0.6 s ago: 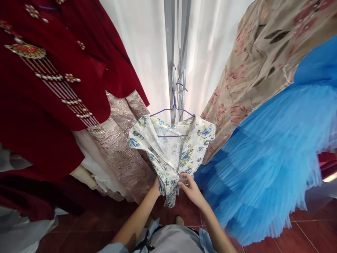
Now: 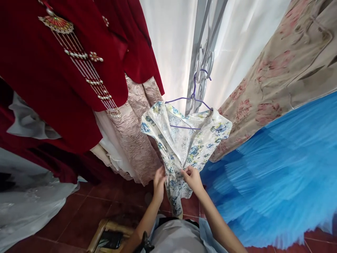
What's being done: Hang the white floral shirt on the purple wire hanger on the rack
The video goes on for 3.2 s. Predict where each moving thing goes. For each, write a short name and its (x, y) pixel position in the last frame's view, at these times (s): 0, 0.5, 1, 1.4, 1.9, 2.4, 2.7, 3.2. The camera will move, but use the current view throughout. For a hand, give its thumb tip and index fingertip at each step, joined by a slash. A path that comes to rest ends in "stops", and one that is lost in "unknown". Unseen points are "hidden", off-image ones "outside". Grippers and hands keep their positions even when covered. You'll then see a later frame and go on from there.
white floral shirt: (180, 151) (185, 146) (184, 140) (185, 148) (189, 142) (178, 136) (180, 144) (192, 184)
left hand: (166, 176)/(163, 169) (183, 177)/(182, 179) (187, 180)/(185, 181) (176, 138)/(179, 136) (201, 105)/(199, 109) (150, 76)/(153, 90) (152, 118)/(154, 125) (183, 180)/(181, 179)
right hand: (179, 170)/(185, 176) (180, 172)/(183, 179) (191, 111)/(191, 120) (192, 115)/(193, 119) (192, 127)/(194, 132) (187, 155)/(186, 158) (166, 157)/(169, 147) (211, 177)/(203, 167)

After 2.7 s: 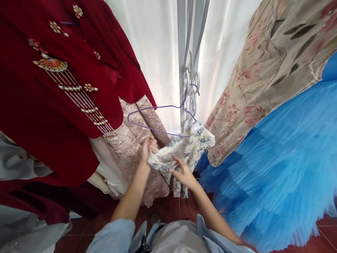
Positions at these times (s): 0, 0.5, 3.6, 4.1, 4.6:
white floral shirt: (182, 155) (201, 195) hidden (183, 155) (184, 153)
purple wire hanger: (166, 118) (166, 118) hidden (197, 116) (197, 116)
left hand: (151, 134)/(153, 141) (191, 192)/(189, 191) unknown
right hand: (170, 171)/(171, 160) (219, 184)/(209, 175) (224, 181)/(218, 185) (186, 175)/(187, 170) (186, 161)/(188, 167)

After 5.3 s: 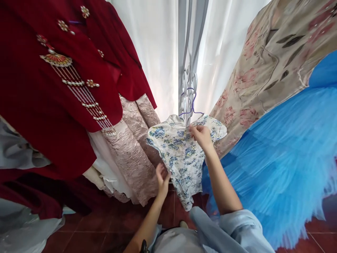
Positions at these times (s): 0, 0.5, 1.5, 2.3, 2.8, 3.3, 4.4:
white floral shirt: (183, 155) (180, 150) (175, 155) (195, 195) (192, 186) (193, 168) hidden
left hand: (170, 171)/(163, 163) (188, 126)/(191, 122) (135, 118)/(136, 128) (185, 198)/(185, 197) (159, 146)/(160, 150) (182, 134)/(179, 133) unknown
right hand: (189, 124)/(190, 132) (186, 129)/(186, 134) (183, 168)/(182, 169) (207, 183)/(206, 178) (224, 184)/(220, 175) (223, 171)/(223, 170) unknown

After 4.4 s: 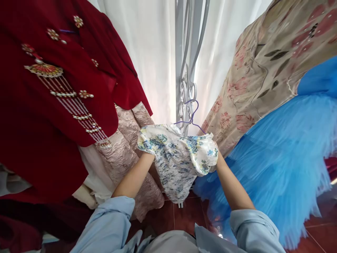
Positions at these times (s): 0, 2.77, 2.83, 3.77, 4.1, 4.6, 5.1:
white floral shirt: hidden (174, 162) (174, 163) (182, 161) (185, 164) (184, 153) (178, 154)

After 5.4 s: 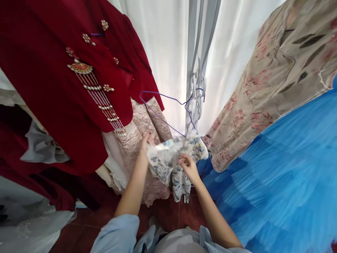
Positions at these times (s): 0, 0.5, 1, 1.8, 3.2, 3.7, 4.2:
white floral shirt: (176, 160) (194, 188) (176, 167) (173, 137) hidden hidden (183, 165)
purple wire hanger: (170, 111) (170, 111) (170, 111) (170, 111) hidden hidden (195, 121)
left hand: (151, 128)/(157, 135) (189, 182)/(188, 182) (150, 146)/(154, 149) (158, 92)/(161, 92) unknown
right hand: (179, 162)/(180, 158) (200, 164)/(200, 164) (201, 131)/(198, 130) (201, 131)/(202, 137) (197, 181)/(184, 166) (196, 208)/(184, 203) (191, 179)/(191, 179)

